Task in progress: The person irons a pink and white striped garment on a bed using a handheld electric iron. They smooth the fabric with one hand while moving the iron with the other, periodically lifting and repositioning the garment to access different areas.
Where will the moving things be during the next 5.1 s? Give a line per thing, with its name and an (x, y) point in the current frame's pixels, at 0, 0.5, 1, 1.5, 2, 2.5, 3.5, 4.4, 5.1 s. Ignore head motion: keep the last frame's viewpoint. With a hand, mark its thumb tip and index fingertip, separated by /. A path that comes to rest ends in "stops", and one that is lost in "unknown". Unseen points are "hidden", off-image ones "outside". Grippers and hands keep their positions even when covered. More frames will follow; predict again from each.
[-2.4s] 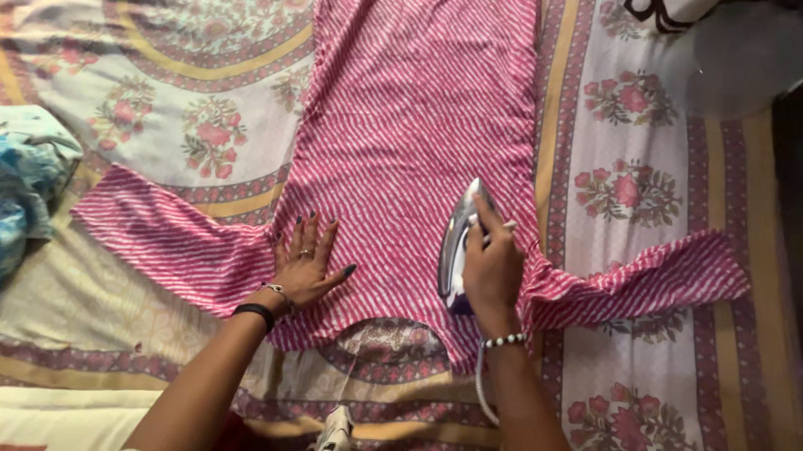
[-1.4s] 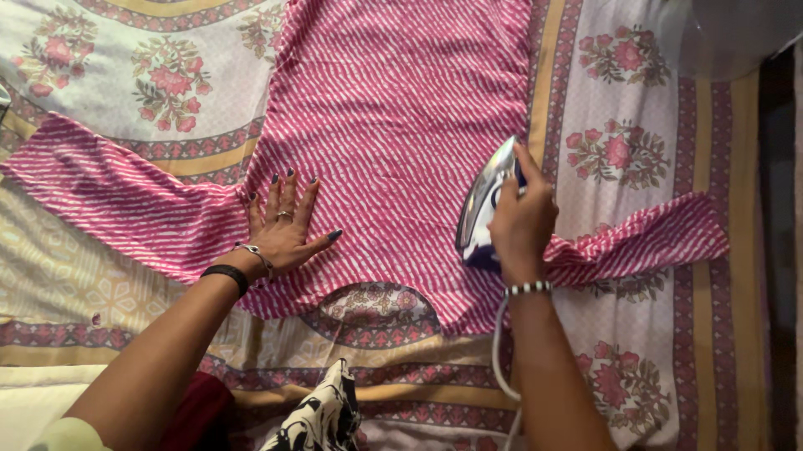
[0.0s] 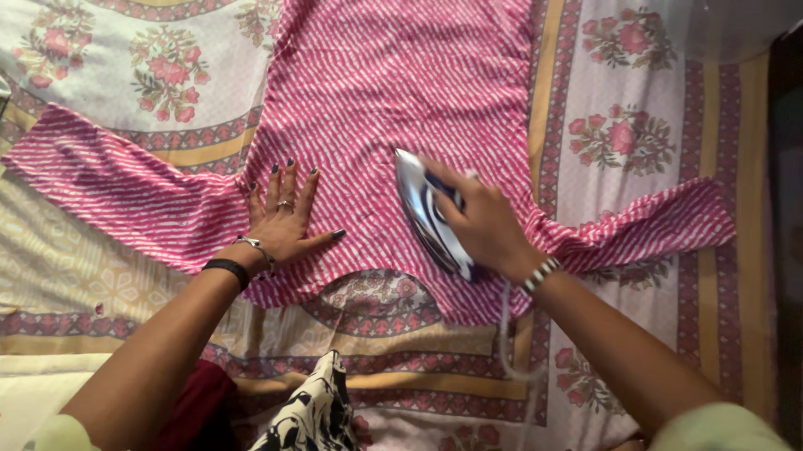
blue and silver electric iron: (434, 215) (409, 281) (386, 201) (362, 174) (334, 223) (321, 203) (424, 166) (425, 157) (409, 157)
left hand: (336, 237)/(312, 173) (313, 207)/(310, 170) (312, 241)/(288, 183) (301, 285)/(246, 191) (302, 286)/(232, 192) (284, 248)/(241, 193) (220, 239)/(226, 240) (251, 235)/(242, 231) (309, 221)/(298, 205)
right hand: (437, 195)/(425, 158) (416, 292)/(382, 274) (394, 204)/(406, 174) (362, 159)/(377, 146) (330, 222)/(341, 206) (311, 198)/(329, 184) (431, 142)/(456, 142) (424, 129)/(450, 127) (411, 135)/(435, 133)

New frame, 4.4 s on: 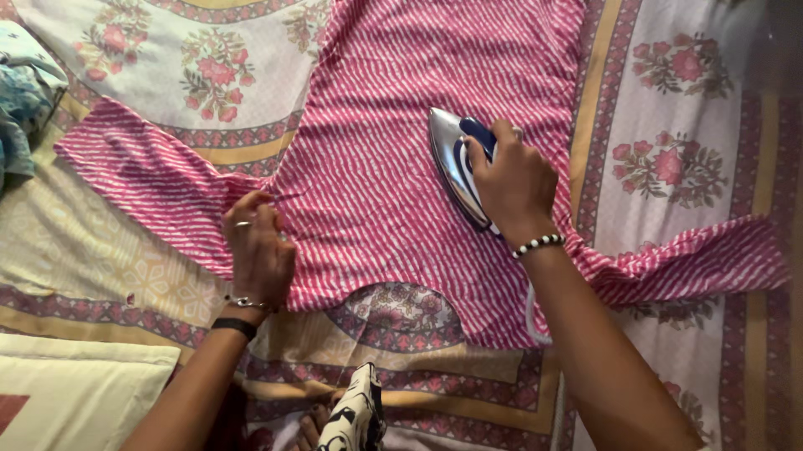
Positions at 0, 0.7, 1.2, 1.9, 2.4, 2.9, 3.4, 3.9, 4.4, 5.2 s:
blue and silver electric iron: (467, 168) (450, 167) (447, 211) (446, 218) (451, 173) (489, 151) (510, 217) (534, 162) (543, 175) (524, 161)
left hand: (287, 232)/(277, 227) (343, 222)/(332, 205) (346, 213)/(340, 203) (346, 213)/(339, 201) (346, 210)/(334, 195) (350, 210)/(333, 182) (350, 207)/(337, 189) (350, 204)/(337, 187) (352, 204)/(338, 187) (330, 197)/(332, 194)
right hand: (469, 140)/(496, 140) (455, 144)/(478, 145) (460, 199)/(474, 194) (457, 209)/(477, 204) (464, 157)/(480, 157) (501, 121)/(514, 94) (530, 203)/(544, 160) (555, 133)/(558, 98) (566, 143)/(569, 115) (539, 130)/(540, 98)

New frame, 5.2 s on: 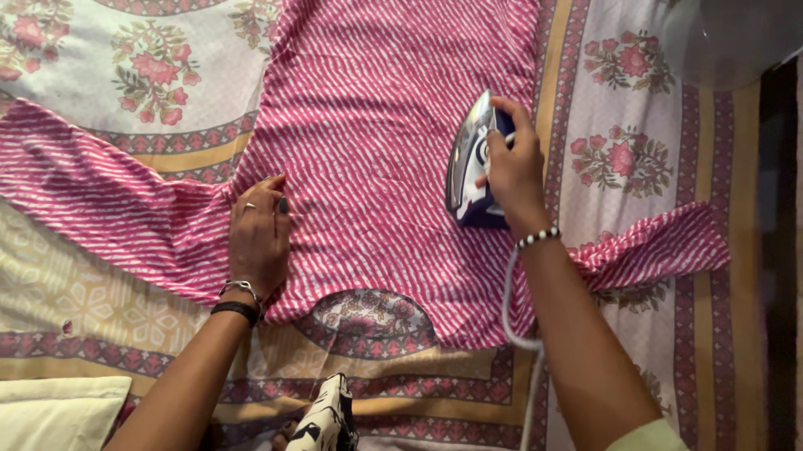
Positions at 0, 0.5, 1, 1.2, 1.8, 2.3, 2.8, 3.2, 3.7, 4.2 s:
blue and silver electric iron: (479, 163) (463, 227) (450, 223) (432, 267) (410, 232) (374, 202) (381, 257) (361, 164) (404, 254) (466, 175)
left hand: (280, 207)/(282, 203) (283, 214)/(283, 203) (281, 217)/(282, 207) (282, 219)/(282, 201) (290, 220)/(287, 212) (298, 225)/(291, 213) (296, 225)/(292, 213) (300, 227)/(297, 214) (320, 226)/(288, 183) (318, 225)/(288, 177)
right hand: (492, 132)/(491, 99) (471, 214)/(476, 174) (443, 215)/(464, 176) (433, 272)/(423, 224) (417, 224)/(417, 177) (373, 186)/(385, 156) (392, 255)/(384, 221) (361, 144)/(373, 118) (417, 251)/(418, 214) (478, 156)/(495, 116)

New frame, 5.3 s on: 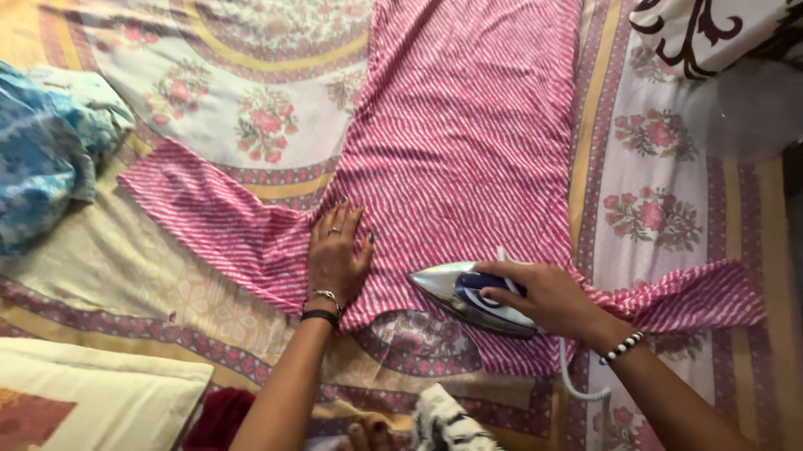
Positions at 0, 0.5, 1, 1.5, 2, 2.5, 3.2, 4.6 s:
blue and silver electric iron: (474, 296) (463, 265) (462, 256) (446, 179) (409, 191) (418, 133) (376, 157) (502, 164)
pink and white striped garment: (457, 169) (457, 169) (457, 169) (431, 117) (430, 116) (432, 110) (432, 127) (434, 128)
left hand: (372, 235)/(358, 204) (372, 239)/(359, 208) (358, 196)/(347, 167) (345, 125)/(335, 130) (340, 123)/(337, 122) (338, 120)/(336, 120) (336, 124)/(336, 123) (339, 116)/(336, 113)
right hand: (484, 296)/(476, 267) (479, 267)/(477, 237) (477, 260)/(485, 232) (459, 173)/(469, 148) (423, 197)/(409, 172) (421, 117)/(431, 106) (375, 147)/(388, 140) (501, 155)/(511, 125)

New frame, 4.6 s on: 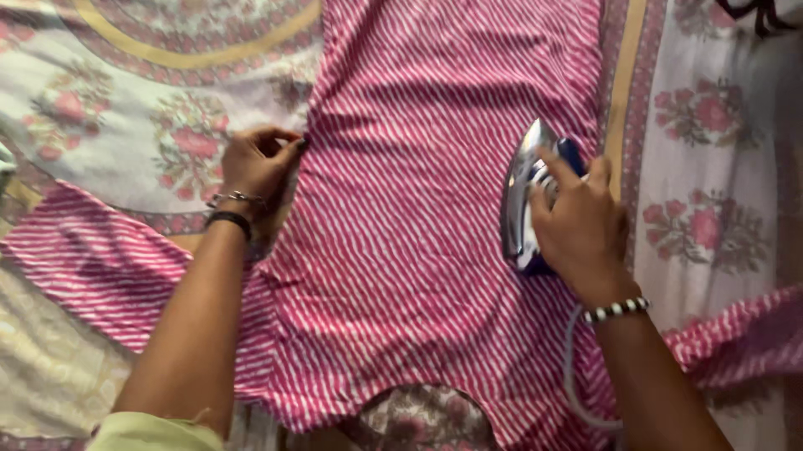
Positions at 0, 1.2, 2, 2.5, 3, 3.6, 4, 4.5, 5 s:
blue and silver electric iron: (537, 198) (548, 255) (521, 261) (489, 222) (471, 202) (431, 273) (435, 155) (391, 202) (359, 198)
pink and white striped garment: (445, 163) (441, 177) (453, 183) (449, 175) (449, 179) (428, 155) stops
left hand: (299, 145)/(295, 139) (293, 152)/(291, 145) (298, 153)/(294, 145) (300, 151)/(291, 146) (301, 156)/(295, 151) (301, 162)/(282, 118) (291, 164)/(311, 133) (268, 116)/(301, 115) (271, 98)/(299, 97)
right hand: (536, 187)/(544, 145) (547, 247)/(553, 223) (538, 255)/(518, 229) (483, 234)/(470, 185) (486, 187)/(473, 140) (447, 276)/(431, 249) (436, 118)/(454, 107) (403, 195)/(423, 172) (363, 201)/(376, 177)

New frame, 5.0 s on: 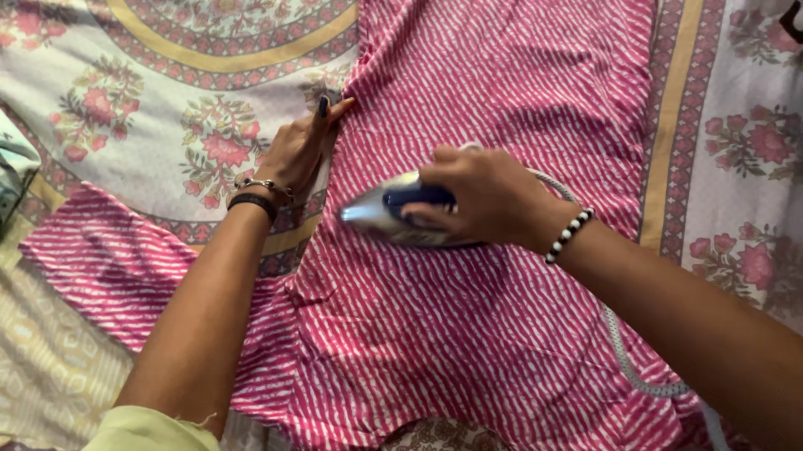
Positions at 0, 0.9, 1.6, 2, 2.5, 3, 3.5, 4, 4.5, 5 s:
blue and silver electric iron: (408, 213) (385, 275) (489, 214) (509, 247) (545, 211) (540, 291) (590, 272) (571, 252) (550, 206) (521, 174)
left hand: (321, 108)/(343, 106) (295, 96)/(336, 99) (311, 94)/(336, 98) (343, 132)/(340, 98) (341, 126)/(342, 102) (393, 158)/(362, 113) (459, 228)/(434, 158) (454, 228)/(426, 160) (445, 252)/(415, 159) (424, 256)/(401, 161)
right hand: (413, 216)/(424, 191) (399, 292)/(404, 260) (503, 199)/(513, 197) (519, 244)/(533, 222) (552, 191)/(568, 193) (554, 292)/(566, 271) (610, 257)/(614, 250) (590, 239)/(612, 228) (564, 182)/(580, 178) (527, 148)/(546, 155)

